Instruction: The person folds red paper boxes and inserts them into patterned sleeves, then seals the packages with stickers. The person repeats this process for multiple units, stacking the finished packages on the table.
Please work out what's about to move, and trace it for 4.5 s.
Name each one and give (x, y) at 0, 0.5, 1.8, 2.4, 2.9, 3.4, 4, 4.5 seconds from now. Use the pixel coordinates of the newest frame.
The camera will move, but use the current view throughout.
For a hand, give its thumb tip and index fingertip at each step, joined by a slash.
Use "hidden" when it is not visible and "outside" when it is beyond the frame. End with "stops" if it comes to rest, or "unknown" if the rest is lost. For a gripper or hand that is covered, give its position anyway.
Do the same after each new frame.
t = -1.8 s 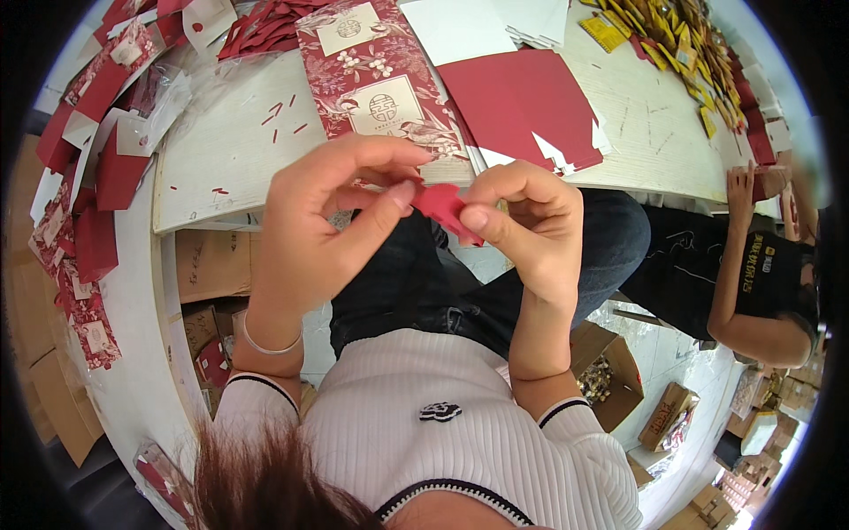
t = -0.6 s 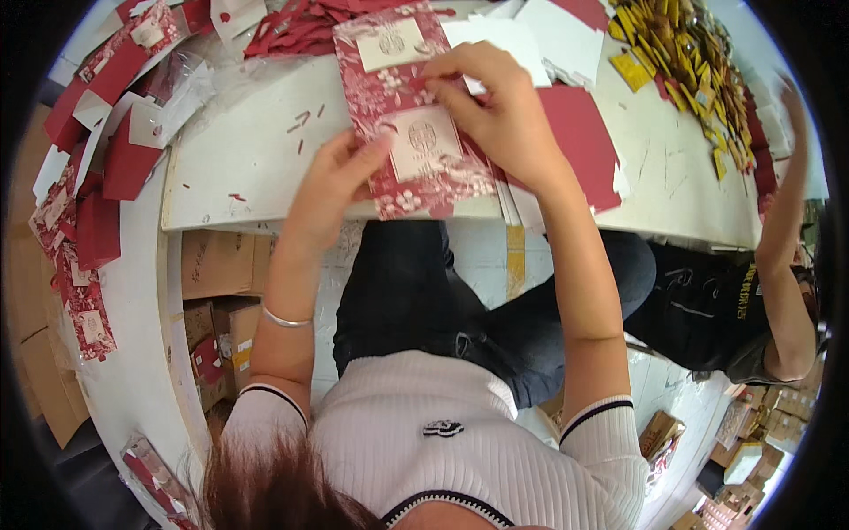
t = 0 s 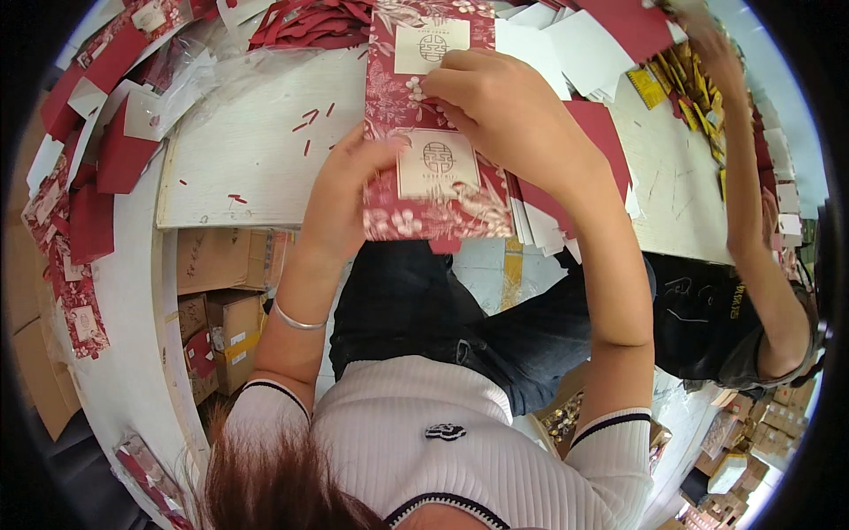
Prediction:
red floral gift box: (432, 132) (417, 132) (318, 78) (705, 164) stops
red floral gift box: (584, 132) (584, 132) (584, 132) (590, 137) (572, 124) (619, 98) (587, 131) (656, 181)
red paper handle strip: (435, 101) (418, 94) (332, 52) hidden hidden hidden hidden hidden
left hand: (381, 137)/(406, 119) (397, 114)/(412, 104) (286, 33)/(300, 19) (537, 237)/(550, 185) (522, 161)/(515, 84) (568, 171)/(517, 24) (439, 125)/(461, 86) (588, 175)/outside
right hand: (451, 98)/(442, 87) (421, 86)/(419, 83) (543, 167)/outside (602, 134)/(604, 121) (549, 63)/(568, 77) (542, 33)/(558, 69) (573, 255)/(557, 219) (634, 232)/(691, 118)

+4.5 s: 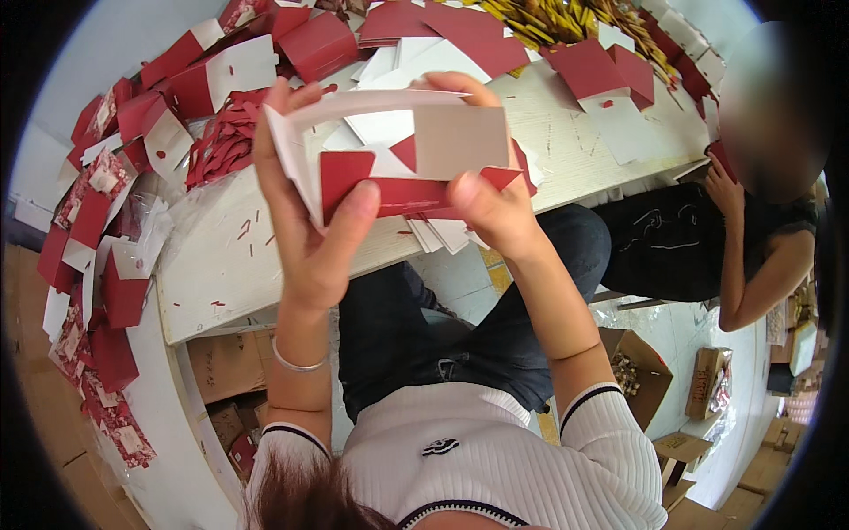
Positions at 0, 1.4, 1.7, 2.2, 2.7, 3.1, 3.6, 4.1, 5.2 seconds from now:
red floral gift box: (398, 159) (386, 173) (377, 176) (371, 163) (382, 166) (276, 245) (296, 237) (299, 232) (268, 224)
red paper handle strip: hidden hidden hidden hidden hidden hidden hidden (305, 116) (361, 291)
left hand: (365, 188)/(272, 91) (337, 192)/(328, 161) (348, 203)/(341, 187) (339, 185)/(309, 142) (356, 270)/(355, 260) (167, 236)/(228, 210) (290, 268)/(278, 235) (256, 277)/(292, 266) (348, 268)/(330, 226)
right hand: (429, 201)/(440, 81) (436, 169)/(423, 123) (421, 180)/(415, 161) (402, 168)/(413, 117) (412, 170)/(418, 87) (334, 247)/(291, 274) (313, 247)/(282, 223) (322, 113)/(325, 106) (373, 301)/(369, 300)

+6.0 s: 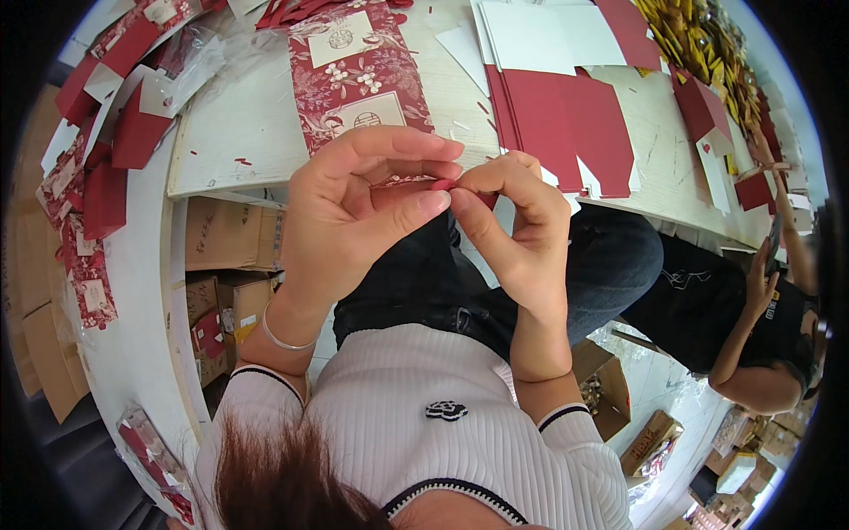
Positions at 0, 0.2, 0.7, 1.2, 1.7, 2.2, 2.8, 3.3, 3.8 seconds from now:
red floral gift box: (358, 82) (358, 82) (358, 82) (356, 88) (367, 111) (370, 129) (361, 132) (374, 135) (252, 202)
red paper handle strip: (438, 189) (439, 186) (411, 162) (387, 68) (392, 88) (386, 110) (394, 85) (380, 73) (311, 87)
left hand: (434, 193)/(434, 140) (430, 192)/(431, 146) (379, 175)/(372, 161) (347, 121)/(375, 137) (385, 148)/(385, 116) (326, 149)/(362, 125) (347, 124)/(368, 117) (370, 132)/(392, 120) (264, 95)/(278, 75)
right hand: (452, 204)/(460, 198) (451, 206)/(453, 195) (433, 171)/(431, 156) (382, 67)/(373, 60) (404, 86)/(389, 75) (399, 110)/(384, 99) (400, 89)/(394, 74) (376, 88)/(365, 73) (317, 91)/(282, 80)

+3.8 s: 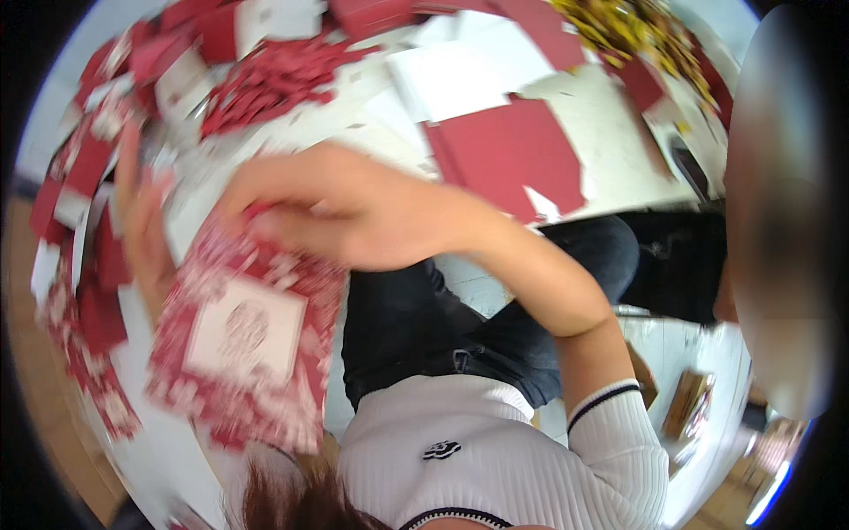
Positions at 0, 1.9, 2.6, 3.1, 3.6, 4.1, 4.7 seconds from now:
red floral gift box: (252, 325) (653, 107) stops
red floral gift box: (491, 130) (509, 164) (531, 169) (542, 160) (515, 164) (530, 161) (529, 151)
left hand: (231, 208)/(238, 183) (516, 187)/(432, 89) (499, 253)/(413, 43) (474, 164)/(457, 56) (436, 138)/(431, 88) (491, 167)/(495, 118) (482, 189)/(472, 147)
right hand: (278, 215)/(245, 212) (459, 41)/(464, 42) (532, 231)/(581, 88) (565, 165)/(597, 83) (564, 168)/(559, 118) (550, 177)/(578, 141) (599, 191)/(602, 114)

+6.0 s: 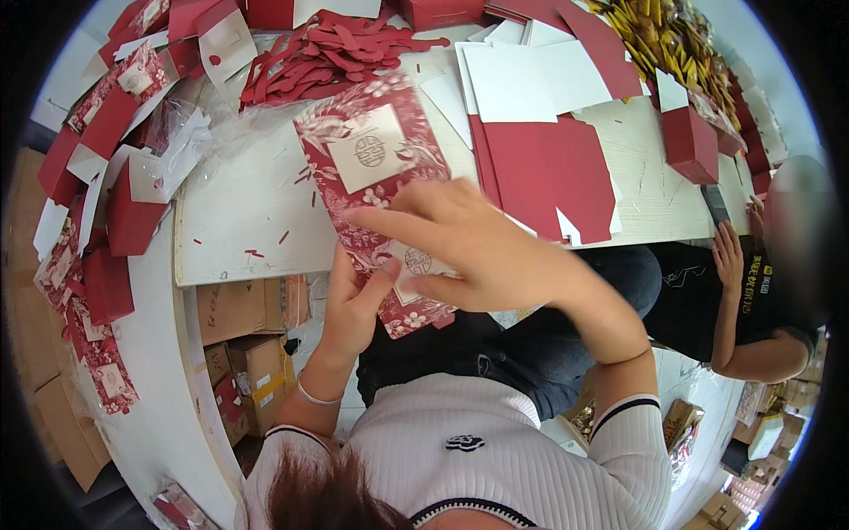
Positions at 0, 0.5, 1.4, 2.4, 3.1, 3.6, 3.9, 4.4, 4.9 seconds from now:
red floral gift box: (387, 199) (396, 188) (438, 186) (438, 186) (403, 184) (411, 183) (411, 185) (424, 183) (416, 184)
red paper handle strip: hidden (412, 42) (573, 278) (584, 267) (424, 140) (414, 155) (417, 139) (442, 140) (448, 98)
left hand: (395, 263)/(383, 221) (383, 236)/(399, 231) (522, 241)/(526, 221) (567, 266)/(570, 243) (361, 205)/(368, 219) (353, 191)/(381, 169) (364, 176)/(393, 162) (392, 176)/(412, 166) (345, 176)/(344, 158)
right hand: (428, 252)/(385, 194) (426, 37)/(429, 35) (636, 314)/(623, 290) (574, 264)/(590, 250) (435, 148)/(421, 136) (427, 153)/(408, 141) (415, 144)/(406, 141) (437, 145)/(436, 130) (426, 114)/(404, 79)

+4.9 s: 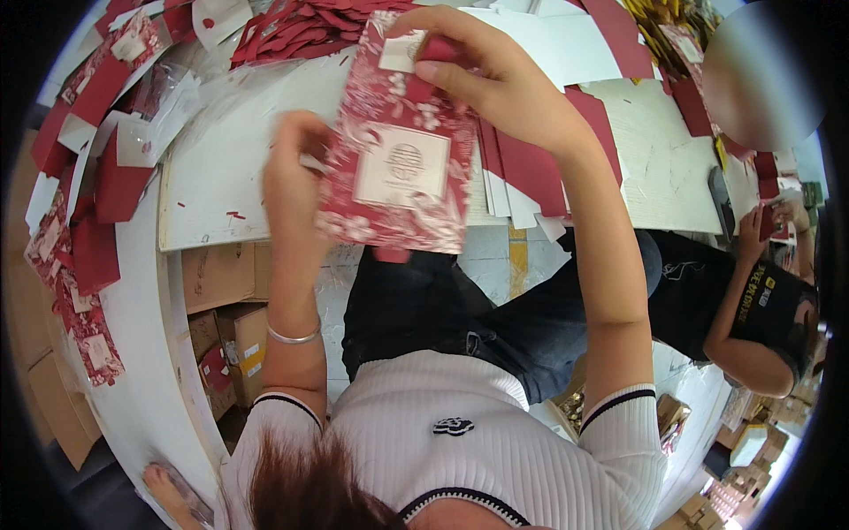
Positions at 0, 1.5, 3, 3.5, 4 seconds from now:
red floral gift box: (564, 93) (544, 118) (554, 142) (649, 147) (633, 153)
left hand: (329, 132)/(330, 115) (524, 246)/(533, 192) (461, 74)/(497, 82) (620, 212)/outside (559, 141)/(568, 25)
right hand: (417, 67)/(393, 30) (549, 88)/(561, 89) (607, 193)/(632, 124) (619, 232)/(688, 105) (651, 180)/(690, 94)

